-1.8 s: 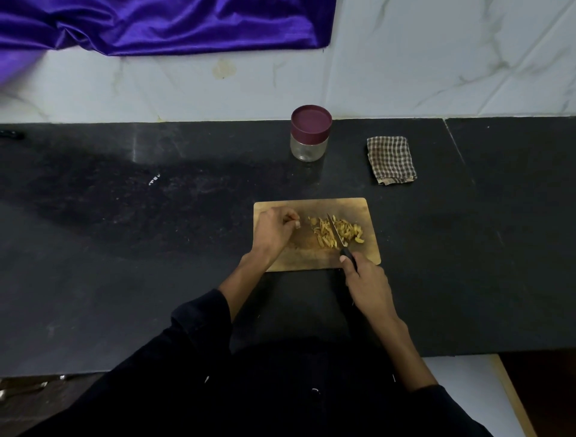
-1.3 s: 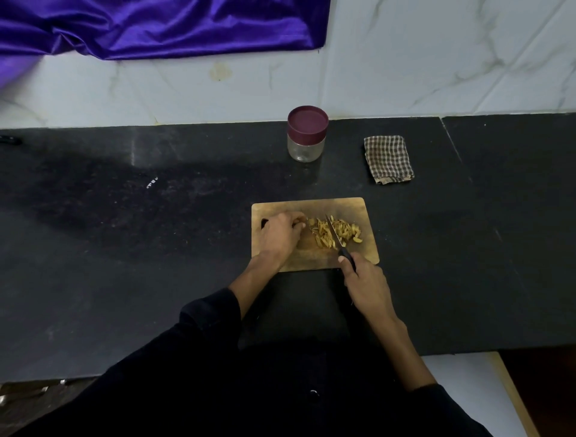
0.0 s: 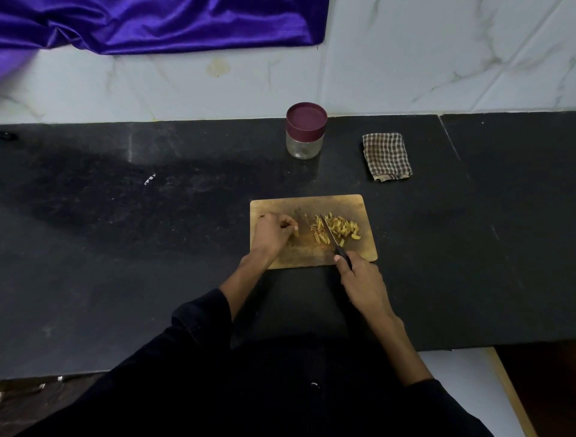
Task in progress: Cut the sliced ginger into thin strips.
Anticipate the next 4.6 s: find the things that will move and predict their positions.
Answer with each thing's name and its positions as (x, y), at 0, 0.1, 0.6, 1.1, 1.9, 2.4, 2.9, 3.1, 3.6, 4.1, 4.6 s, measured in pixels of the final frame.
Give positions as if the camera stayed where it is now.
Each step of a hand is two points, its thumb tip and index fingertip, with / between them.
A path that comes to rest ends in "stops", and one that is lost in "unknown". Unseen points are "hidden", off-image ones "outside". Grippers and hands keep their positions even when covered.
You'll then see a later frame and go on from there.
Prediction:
small knife with black handle: (337, 246) (338, 246) (321, 249) (307, 246) (305, 247) (319, 254) (306, 250) (307, 250) (312, 259) (312, 252) (307, 252)
left hand: (294, 227)/(296, 226) (293, 227)/(296, 227) (290, 232)/(292, 223) (290, 232)/(291, 225) (287, 232)/(293, 231) (288, 232)/(293, 231) (287, 232)/(292, 229) (288, 233)/(293, 231) (288, 233)/(292, 230) (285, 233)/(290, 223) (291, 244)/(292, 232)
right hand: (337, 253)/(336, 257) (337, 254)/(335, 257) (318, 257)/(320, 261) (304, 255)/(308, 255) (303, 257)/(308, 258) (314, 261)/(319, 267) (303, 257)/(307, 263) (304, 259)/(309, 262) (311, 267)/(316, 271) (308, 259)/(313, 263) (304, 260)/(309, 262)

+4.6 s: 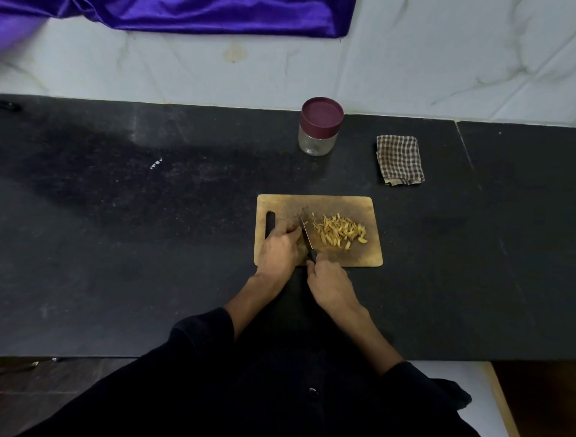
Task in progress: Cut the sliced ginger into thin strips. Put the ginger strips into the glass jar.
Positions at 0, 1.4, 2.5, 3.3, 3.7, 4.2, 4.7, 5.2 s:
small knife with black handle: (312, 252) (310, 253) (312, 254) (333, 246) (387, 243) (407, 236) (410, 233) hidden
pile of ginger strips: (341, 231) (341, 231) (341, 231) (341, 231) (341, 231) (354, 231) (340, 232) (340, 232)
left hand: (296, 243)/(298, 230) (290, 246)/(296, 231) (278, 245)/(288, 225) (287, 245)/(309, 221) (312, 233)/(328, 206) (351, 223)/(361, 199) (330, 222)/(338, 199) (303, 167)/(296, 139)
right hand: (308, 259)/(313, 262) (308, 262)/(312, 263) (310, 262)/(315, 268) (332, 255)/(338, 247) (391, 251)/(384, 250) (409, 240)/(414, 237) (407, 231)/(420, 228) (321, 143)/(340, 116)

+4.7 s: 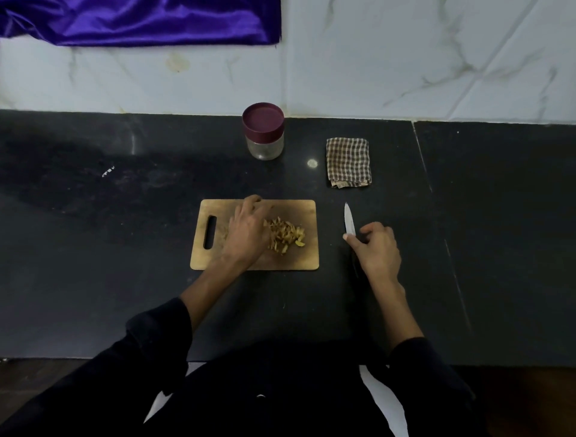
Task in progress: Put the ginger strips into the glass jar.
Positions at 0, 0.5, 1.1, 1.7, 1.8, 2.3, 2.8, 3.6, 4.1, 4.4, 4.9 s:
clear glass jar: (265, 146) (265, 146) (249, 147) (232, 218) (225, 227) (221, 231) (222, 234) (239, 238) (303, 231) (314, 231) (284, 234)
maroon jar lid: (263, 121) (263, 121) (259, 128) (252, 219) (246, 226) (238, 233) (239, 237) (263, 247) (389, 245) (394, 248) (397, 251)
left hand: (264, 226)/(273, 203) (241, 172)/(234, 145) (228, 159)/(219, 145) (217, 191)/(232, 199) (217, 198)/(237, 209) (210, 201)/(231, 212) (210, 205)/(232, 216) (227, 209)/(247, 223) (300, 201)/(310, 214) (315, 202)/(319, 215) (271, 206)/(289, 218)
right hand: (345, 234)/(360, 231) (255, 149)/(276, 121) (241, 130)/(264, 110) (230, 208)/(251, 198) (223, 229)/(246, 199) (229, 236)/(257, 197) (235, 235)/(255, 203) (254, 268)/(270, 216) (370, 257)/(412, 220) (375, 258)/(411, 222) (301, 230)/(325, 201)

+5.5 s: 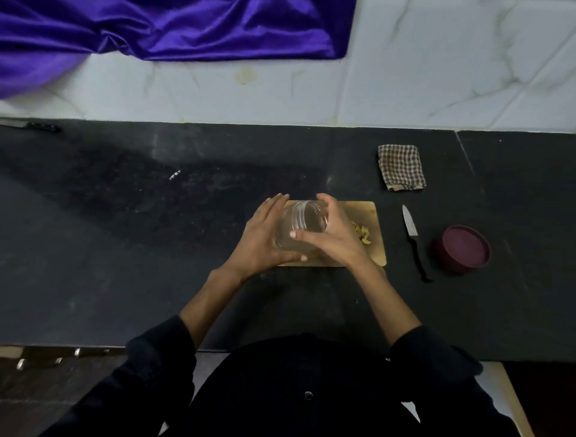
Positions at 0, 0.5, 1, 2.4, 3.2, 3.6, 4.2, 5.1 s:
clear glass jar: (301, 225) (258, 203) (281, 207) (299, 212) (306, 212) (296, 207) stops
pile of ginger strips: (360, 232) (360, 232) (332, 233) (337, 233) (337, 234) (337, 234) (331, 229) (338, 231)
left hand: (306, 254)/(287, 196) (268, 228)/(249, 180) (291, 236)/(273, 183) (305, 241)/(290, 188) (319, 241)/(302, 189) (306, 236)/(287, 184) stops
right hand: (288, 234)/(316, 194) (319, 231)/(311, 212) (328, 237)/(331, 218) (349, 225)/(341, 217) (307, 205)/(304, 195) (350, 206)/(344, 202) (337, 226)/(331, 218) (337, 199)/(333, 193)

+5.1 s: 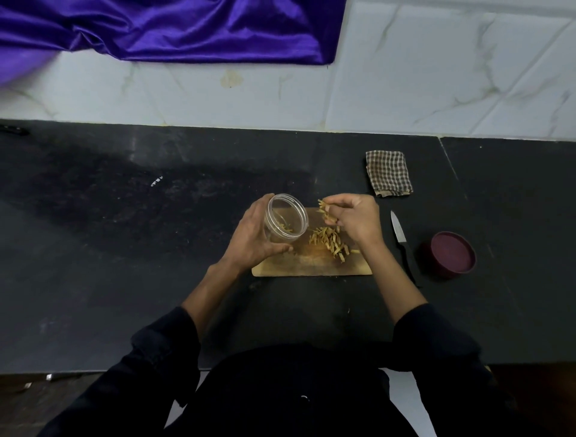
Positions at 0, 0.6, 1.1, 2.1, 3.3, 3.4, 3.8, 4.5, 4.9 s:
pile of ginger strips: (329, 240) (331, 241) (320, 240) (322, 241) (335, 248) (338, 246) (337, 241) (342, 233) (312, 209)
right hand: (328, 208)/(324, 201) (341, 211)/(334, 206) (330, 240)/(320, 224) (296, 208)/(292, 198) (340, 238)/(332, 232) (355, 238)/(349, 229) (330, 252)/(338, 227) (342, 233)/(340, 229) (305, 211)/(304, 205)

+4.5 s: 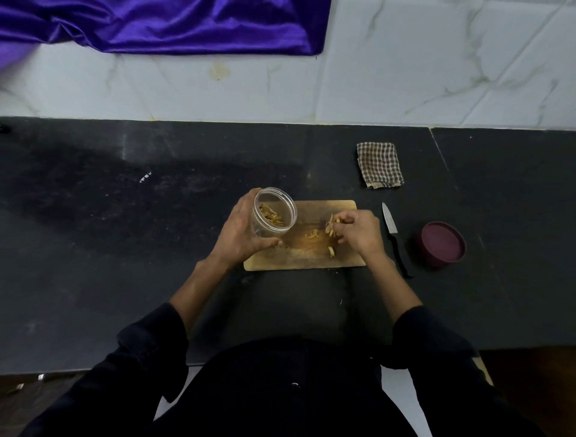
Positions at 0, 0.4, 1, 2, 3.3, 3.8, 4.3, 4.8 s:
clear glass jar: (273, 213) (272, 213) (272, 213) (271, 213) (273, 215) (272, 215) (332, 213) (394, 224)
maroon jar lid: (441, 243) (441, 243) (441, 243) (441, 243) (441, 243) (441, 243) (441, 243) (420, 239)
pile of ginger strips: (333, 225) (302, 202) (270, 215) (270, 215) (272, 218) (272, 218) (334, 217) (397, 227)
left hand: (283, 243)/(265, 191) (283, 243)/(264, 192) (283, 243)/(264, 192) (282, 242)/(262, 192) (285, 245)/(264, 192) (283, 245)/(263, 192) (339, 245)/(327, 189) (397, 254)/(390, 197)
right hand: (333, 225)/(331, 221) (296, 203)/(294, 198) (342, 229)/(330, 214) (332, 229)/(324, 223) (325, 209)/(323, 204) (318, 209)/(313, 202) (409, 229)/(407, 218) (422, 253)/(442, 223)

